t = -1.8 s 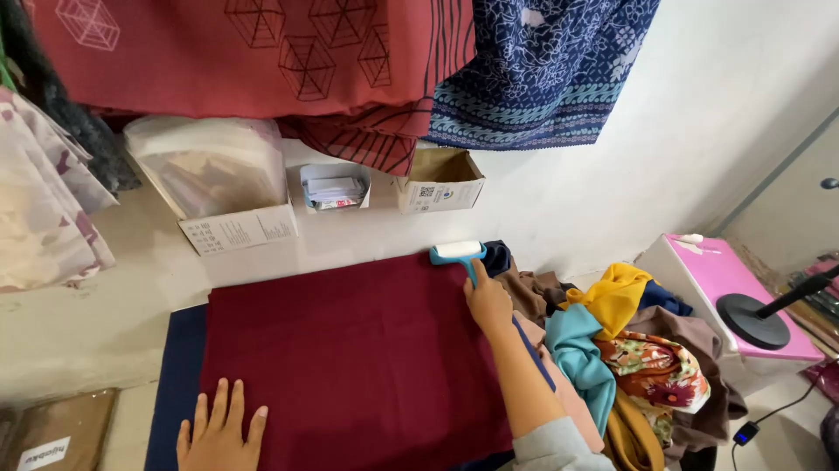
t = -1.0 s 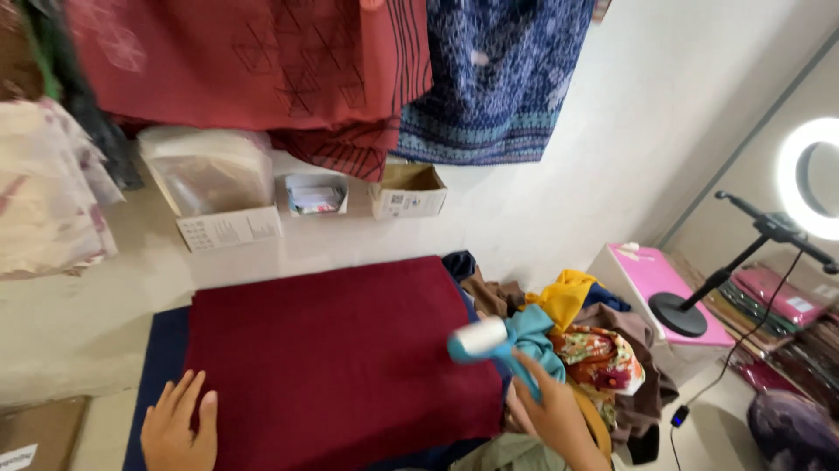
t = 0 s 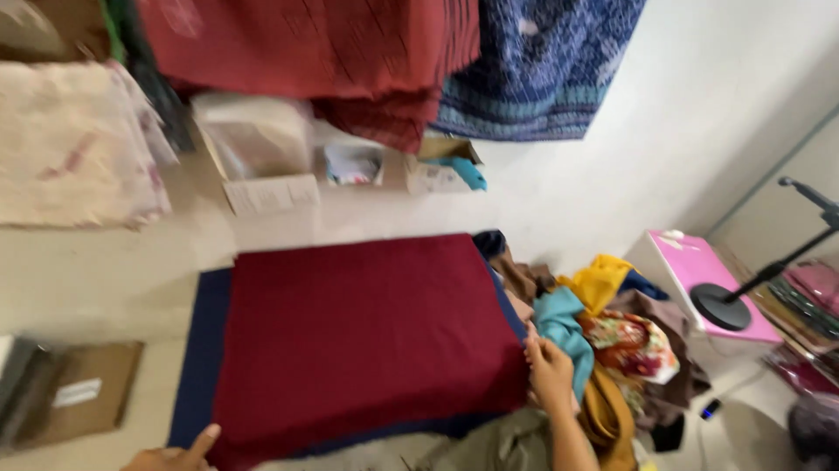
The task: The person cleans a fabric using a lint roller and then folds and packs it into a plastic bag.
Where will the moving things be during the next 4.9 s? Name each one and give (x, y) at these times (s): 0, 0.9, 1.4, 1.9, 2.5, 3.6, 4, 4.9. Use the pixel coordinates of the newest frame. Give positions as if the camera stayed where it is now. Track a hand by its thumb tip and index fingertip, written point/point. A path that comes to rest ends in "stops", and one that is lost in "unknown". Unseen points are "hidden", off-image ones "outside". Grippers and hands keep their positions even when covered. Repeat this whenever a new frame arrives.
maroon fabric: (367, 340) (363, 345) (353, 298) (347, 283) (356, 315) stops
blue lint roller: (459, 167) (459, 167) hidden hidden hidden (420, 191) (283, 366) (512, 322)
left hand: (211, 438)/outside (197, 446)/(202, 463) (174, 301)/(179, 316) (182, 351)/(189, 351) (214, 409)/(207, 389) (255, 370)/(242, 346) (242, 368)/(241, 349) (247, 370)/(238, 347)
right hand: (532, 340)/(526, 345) (517, 376)/(512, 371) (501, 250)/(507, 258) (496, 273)/(494, 276) (495, 325)/(500, 321) (449, 242)/(450, 209) (324, 371)/(310, 357) (546, 328)/(528, 313)

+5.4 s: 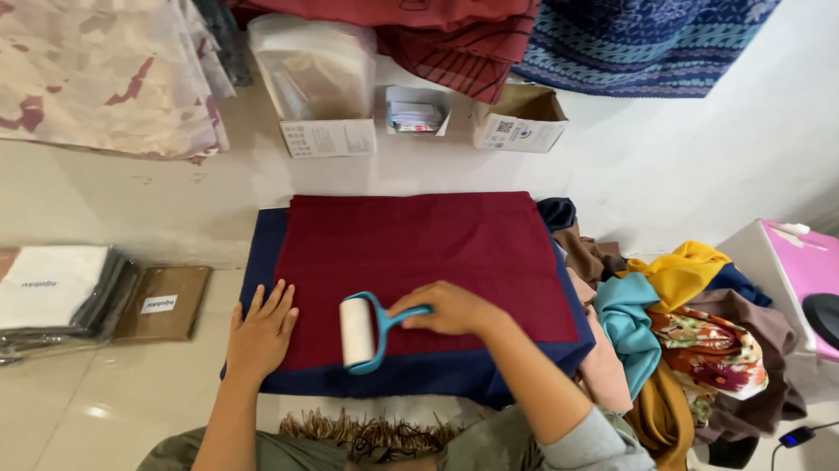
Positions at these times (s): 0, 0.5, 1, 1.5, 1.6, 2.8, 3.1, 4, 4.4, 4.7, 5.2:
maroon fabric: (417, 266) (417, 266) (417, 266) (417, 266) (417, 266) (417, 266) (406, 282) (420, 261) (430, 285) (422, 293) (424, 291)
blue lint roller: (375, 330) (576, 319) (421, 308) (487, 286) (515, 287) (554, 122) stops
left hand: (293, 309)/(291, 289) (296, 307)/(293, 287) (297, 318)/(288, 291) (299, 322)/(290, 293) (299, 322)/(290, 293) (250, 382)/(283, 353) (265, 368)/(276, 359) (268, 312)/(260, 308) (265, 314)/(261, 311) (282, 314)/(274, 312) (257, 320)/(256, 323)
right hand: (405, 328)/(393, 316) (609, 326)/(594, 312) (455, 312)/(442, 295) (522, 288)/(507, 273) (551, 289)/(535, 275) (615, 150)/(584, 137) (491, 316)/(482, 295) (569, 326)/(564, 310) (593, 311)/(591, 306) (563, 314)/(565, 306) (585, 323)/(589, 318)

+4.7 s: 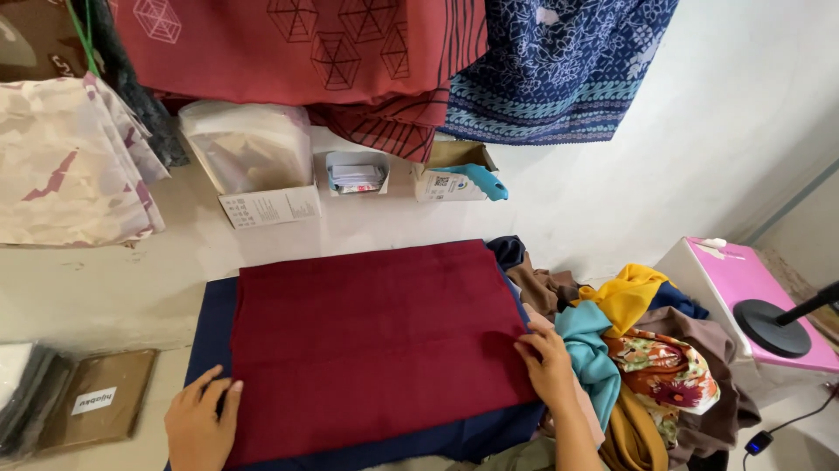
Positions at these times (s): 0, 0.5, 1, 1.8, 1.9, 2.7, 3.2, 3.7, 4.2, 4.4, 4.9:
maroon fabric: (378, 347) (377, 346) (372, 343) (369, 320) (370, 319) (375, 341) (365, 335) (359, 319) (369, 341) (374, 345) (377, 348)
left hand: (235, 387)/(225, 386) (205, 399)/(205, 402) (215, 361)/(210, 363) (248, 332)/(242, 335) (246, 329)/(239, 333) (209, 401)/(206, 416) (221, 292)/(218, 301) (236, 299)/(229, 311) (238, 298)/(230, 304) stops
right hand: (519, 349)/(520, 341) (540, 356)/(542, 351) (519, 324)/(525, 321) (496, 299)/(501, 297) (497, 298)/(503, 295) (542, 351)/(542, 358) (499, 264)/(502, 275) (484, 271)/(488, 268) stops

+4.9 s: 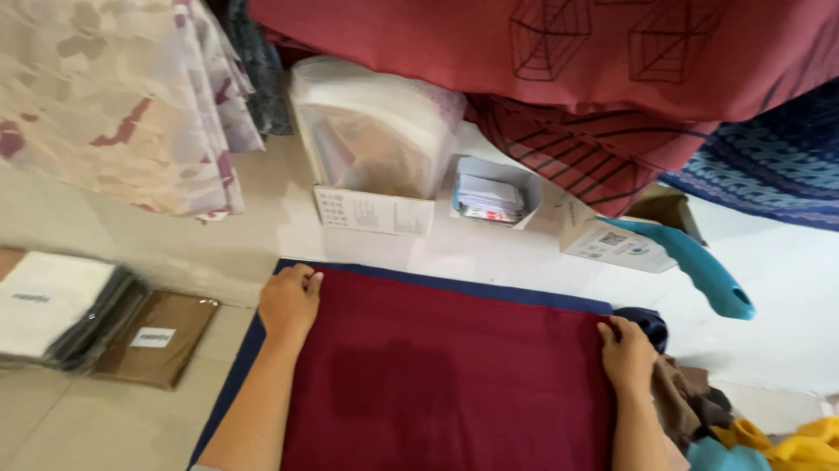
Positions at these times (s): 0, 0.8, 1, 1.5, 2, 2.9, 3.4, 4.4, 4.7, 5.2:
maroon fabric: (452, 390) (439, 383) (438, 381) (438, 381) (440, 387) hidden hidden (443, 385) (439, 395) (451, 422)
left hand: (317, 278)/(309, 279) (312, 278)/(300, 274) (312, 279)/(301, 278) (309, 282)/(303, 269) (302, 278)/(299, 273) outside unknown
right hand: (602, 325)/(610, 322) (598, 324)/(604, 320) (596, 325)/(601, 324) (609, 335)/(607, 323) (620, 331)/(622, 325) outside unknown

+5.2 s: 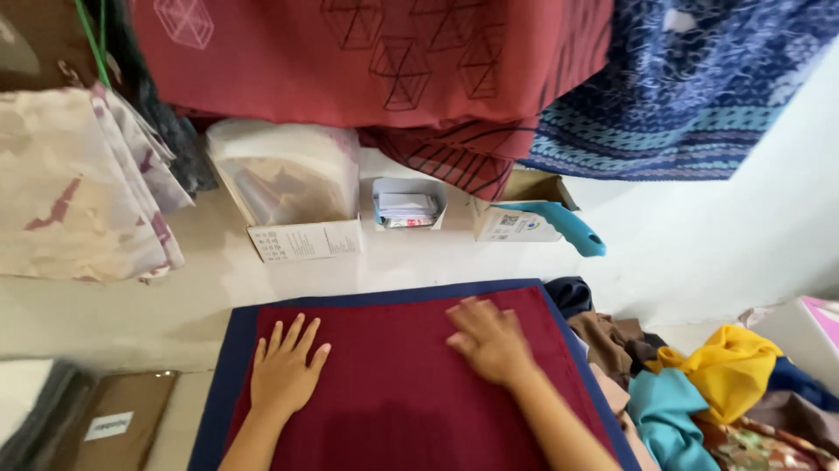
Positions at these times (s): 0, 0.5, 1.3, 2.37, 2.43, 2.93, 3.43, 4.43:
blue lint roller: (561, 220) (561, 220) (555, 206) (322, 398) (307, 379) (294, 351) (391, 417) (444, 424)
left hand: (325, 347)/(313, 320) (311, 401)/(292, 363) (245, 459)/(217, 458) outside/(222, 460) outside/(218, 459) outside/(229, 456) (248, 451)/(242, 424) (273, 420)/(256, 385)
right hand: (458, 336)/(458, 309) (488, 423)/(495, 378) (583, 250)/(590, 232) (340, 455)/(334, 419) (321, 431)/(318, 395) (306, 401)/(305, 367) outside/(409, 447) (436, 436)/(435, 400)

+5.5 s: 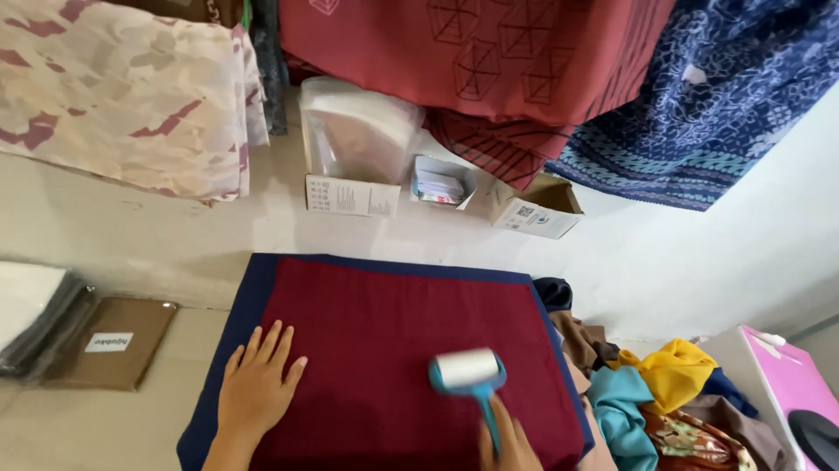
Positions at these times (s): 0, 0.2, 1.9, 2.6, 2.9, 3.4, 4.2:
blue lint roller: (471, 377) (445, 290) (551, 426) (541, 320) (583, 430) (538, 279) (578, 180)
right hand: (482, 414)/(490, 382) (453, 328)/(462, 304) outside/(575, 446) (550, 360)/(560, 338) (586, 435)/(598, 404) (545, 310)/(554, 290) (603, 223)/(603, 202)

